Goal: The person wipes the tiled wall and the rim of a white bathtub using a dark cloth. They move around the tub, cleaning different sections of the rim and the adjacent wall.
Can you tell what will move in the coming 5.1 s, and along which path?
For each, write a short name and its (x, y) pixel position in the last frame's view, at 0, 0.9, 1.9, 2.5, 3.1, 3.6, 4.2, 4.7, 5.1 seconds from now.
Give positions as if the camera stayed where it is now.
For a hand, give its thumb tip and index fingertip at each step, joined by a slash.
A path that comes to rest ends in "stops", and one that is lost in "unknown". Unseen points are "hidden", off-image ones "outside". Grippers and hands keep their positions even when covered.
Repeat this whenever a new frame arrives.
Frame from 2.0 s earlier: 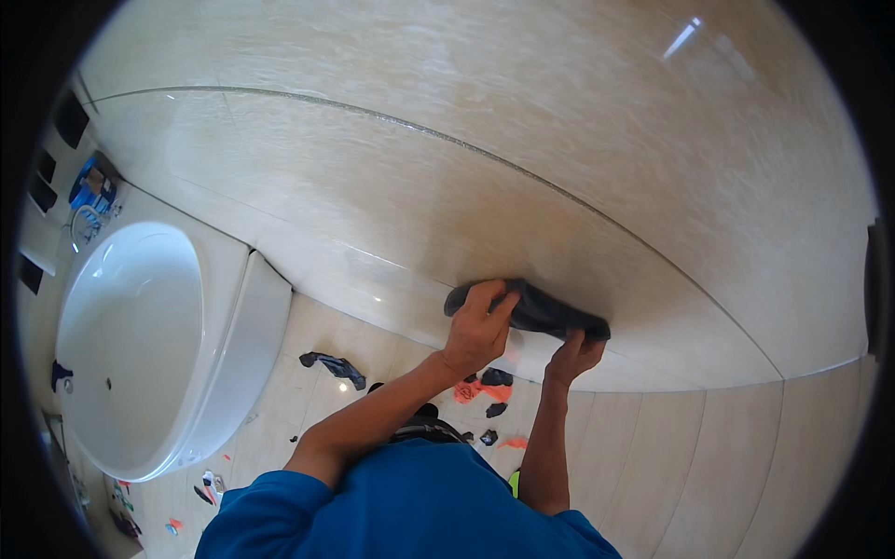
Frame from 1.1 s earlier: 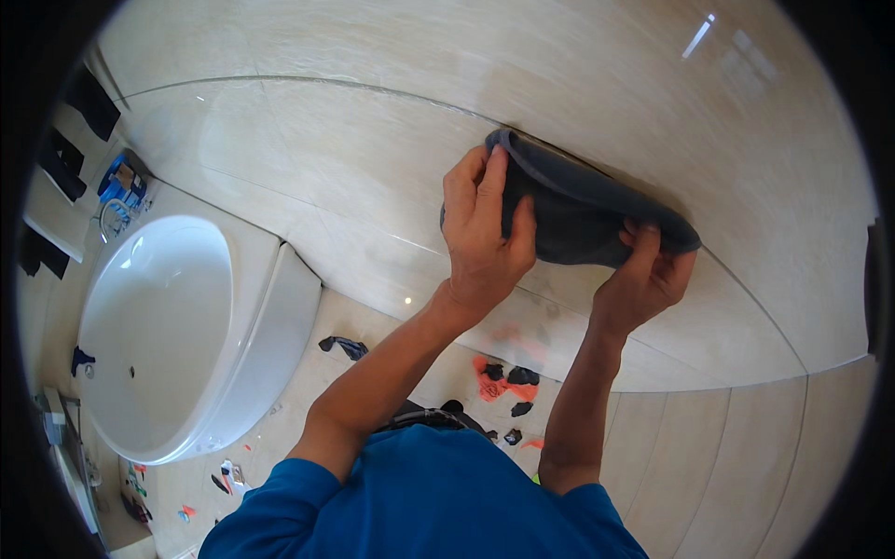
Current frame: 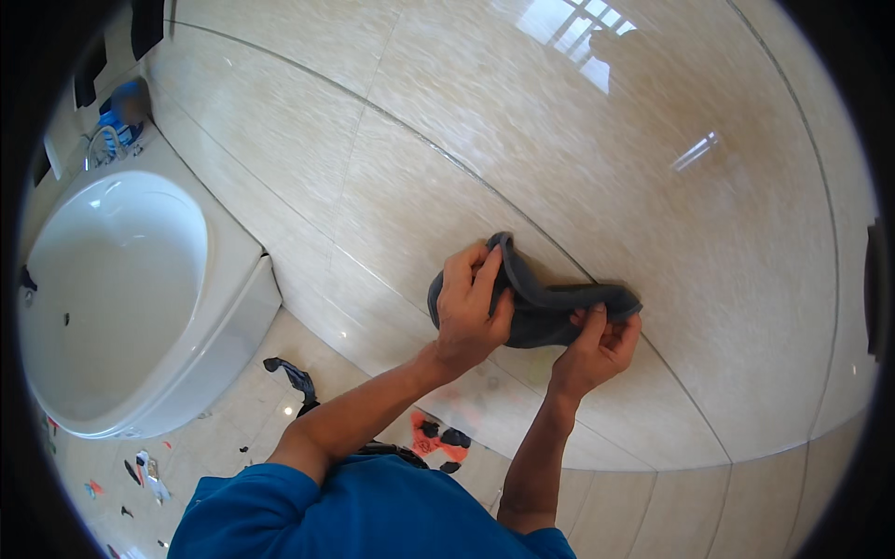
dark gray cloth: (534, 302) (504, 307) (425, 295) (499, 258) (428, 273) (453, 260) (431, 278) (421, 214) (359, 163)
left hand: (499, 287)/(499, 248) (497, 316)/(487, 266) (411, 295)/(386, 255) (483, 258)/(449, 196) (434, 281)/(403, 229) (452, 265)/(430, 211) (438, 289)/(421, 242) (427, 213)/(398, 151) (359, 167)/(340, 123)
right hand: (603, 301)/(609, 295) (549, 331)/(555, 320) (458, 313)/(467, 304) (566, 273)/(606, 257) (473, 306)/(496, 289) (503, 289)/(530, 274) (459, 310)/(473, 291) (479, 224)/(506, 208) (398, 181)/(419, 163)

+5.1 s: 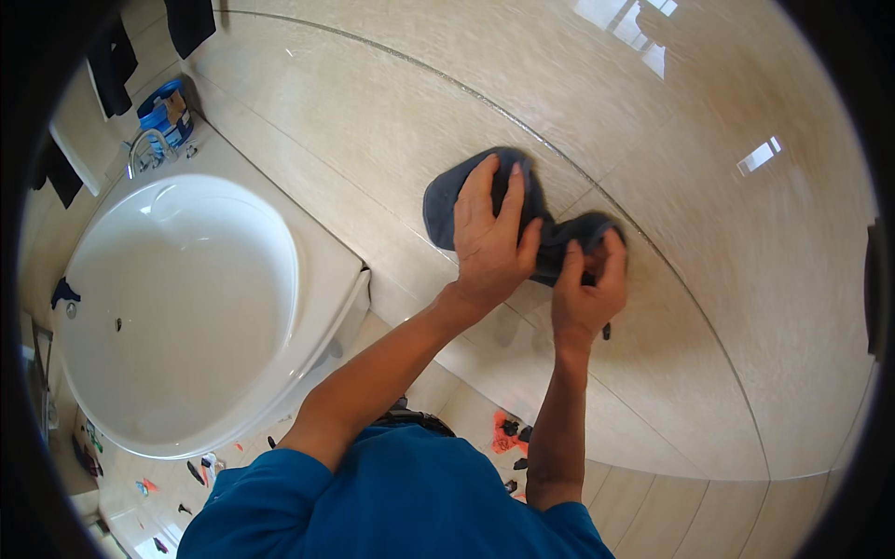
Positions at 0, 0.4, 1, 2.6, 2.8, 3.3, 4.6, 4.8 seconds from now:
dark gray cloth: (533, 218) (515, 276) (581, 205) (490, 176) (451, 221) (532, 229) (433, 234) (476, 216)
left hand: (529, 220)/(516, 170) (514, 285)/(501, 244) (580, 218)/(577, 157) (500, 184)/(478, 132) (455, 219)/(424, 183) (561, 245)/(541, 193) (442, 223)/(404, 198) (494, 216)/(457, 177)
right hand: (574, 243)/(595, 226) (543, 303)/(552, 292) (631, 256)/(644, 246) (533, 216)/(559, 193) (486, 246)/(500, 223) (581, 281)/(600, 260) (460, 256)/(466, 240) (512, 262)/(524, 245)

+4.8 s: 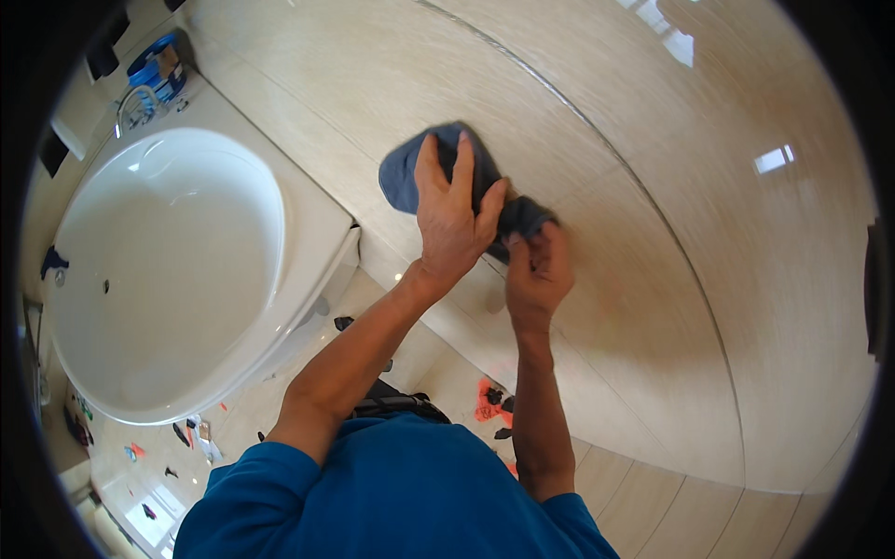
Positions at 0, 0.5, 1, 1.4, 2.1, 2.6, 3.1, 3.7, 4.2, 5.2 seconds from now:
dark gray cloth: (480, 182) (486, 117) (439, 168) (498, 187) (508, 168) (496, 204) (526, 210) (500, 169) (487, 200) (523, 234)
left hand: (499, 183)/(462, 138) (515, 122)/(485, 57) (456, 165)/(420, 124) (540, 210)/(517, 152) (539, 212)/(567, 179) (509, 238)/(531, 206) (545, 249)/(562, 211) (518, 212)/(552, 181) (503, 235)/(522, 198) (525, 270)/(548, 247)
right hand: (514, 235)/(529, 218) (535, 182)/(559, 163) (476, 207)/(488, 188) (544, 248)/(561, 228) (550, 239)/(564, 227) (520, 255)/(527, 240) (559, 273)/(569, 260) (535, 237)/(545, 222) (519, 254)/(526, 240) (548, 276)/(560, 266)

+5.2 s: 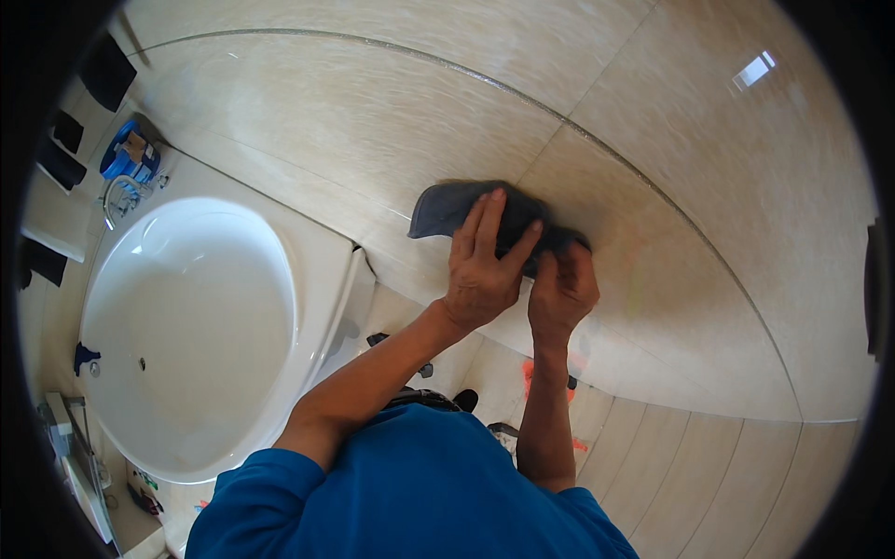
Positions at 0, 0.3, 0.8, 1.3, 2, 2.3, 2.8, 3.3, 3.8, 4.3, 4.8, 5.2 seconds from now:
dark gray cloth: (506, 217) (506, 216) (569, 212) (539, 230) (568, 228) (566, 234) (544, 252) (590, 249) (556, 263) (614, 250) (583, 274) (589, 260)
left hand: (517, 253)/(534, 223) (522, 256)/(536, 224) (592, 257)/(615, 223) (559, 276)/(583, 250) (598, 276)/(617, 241) (586, 280)/(610, 247) (552, 294)/(576, 267) (601, 292)/(627, 261) (559, 303)/(584, 278) (619, 290)/(651, 260) (584, 309)/(607, 288) (594, 292)/(625, 267)
right hand: (544, 252)/(554, 239) (543, 251)/(552, 236) (624, 260)/(633, 246) (587, 270)/(595, 260) (621, 271)/(628, 260) (610, 277)/(618, 262) (577, 285)/(584, 279) (637, 292)/(646, 284) (593, 294)/(600, 289) (661, 291)/(668, 285) (617, 300)/(624, 293) (630, 287)/(636, 279)

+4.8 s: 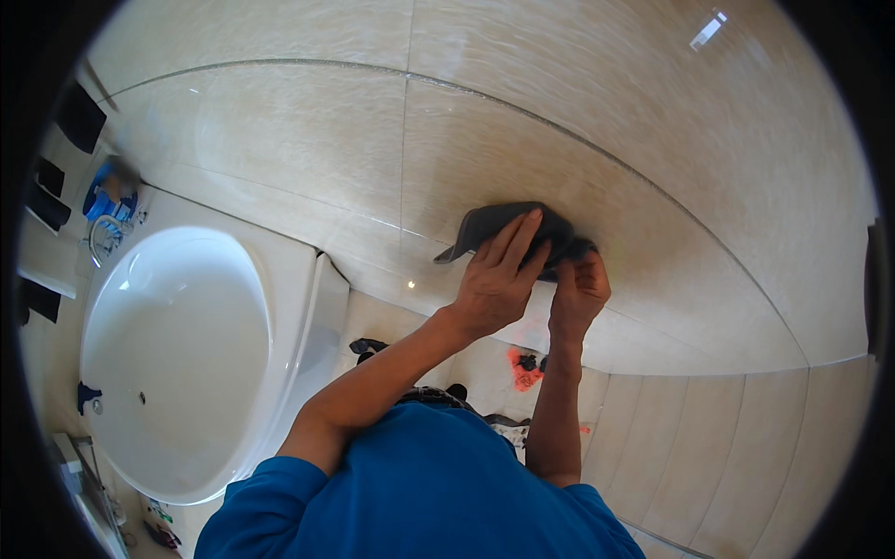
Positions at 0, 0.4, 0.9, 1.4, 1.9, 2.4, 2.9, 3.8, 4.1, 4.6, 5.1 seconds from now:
dark gray cloth: (520, 235) (515, 215) (509, 221) (523, 245) (527, 254) (504, 244) (497, 245) (487, 250) (488, 252) (478, 251) (450, 223)
left hand: (526, 269)/(545, 244) (524, 245)/(547, 212) (526, 256)/(547, 225) (523, 272)/(544, 242) (517, 280)/(542, 254) (479, 256)/(498, 222) (480, 246)/(496, 221) (469, 246)/(482, 231) (471, 247)/(481, 233) (464, 247)/(472, 234) (426, 214)/(429, 202)
right hand: (565, 258)/(569, 249) (568, 237)/(572, 228) (557, 245)/(561, 232) (561, 266)/(567, 260) (568, 272)/(573, 265) (558, 257)/(565, 250) (544, 263)/(550, 257) (520, 261)/(524, 256) (516, 263)/(519, 257) (497, 260)/(498, 249) (471, 225)/(470, 215)

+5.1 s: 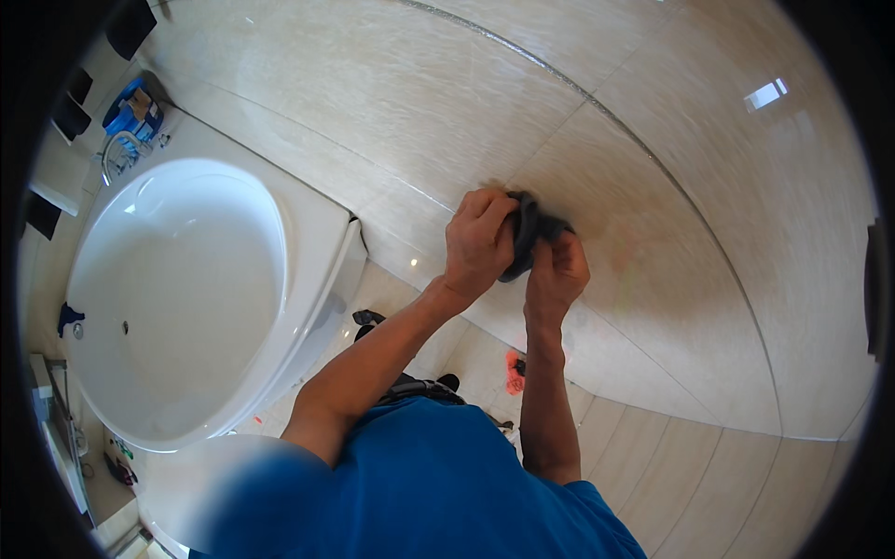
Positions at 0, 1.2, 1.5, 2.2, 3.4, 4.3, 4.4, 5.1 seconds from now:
dark gray cloth: (524, 232) (481, 239) (476, 239) (511, 240) (514, 243) (515, 278) (513, 280) (467, 270)
left hand: (505, 217)/(513, 207) (457, 222)/(465, 209) (462, 228)/(465, 216) (497, 231)/(499, 220) (499, 236)/(499, 226) (501, 270)/(501, 264) (500, 272)/(499, 266) (450, 263)/(448, 258)
right hand: (541, 238)/(543, 229) (499, 248)/(504, 241) (491, 251)/(493, 240) (524, 254)/(524, 245) (527, 253)/(527, 241) (526, 279)/(524, 268) (525, 282)/(522, 270) (483, 272)/(482, 259)

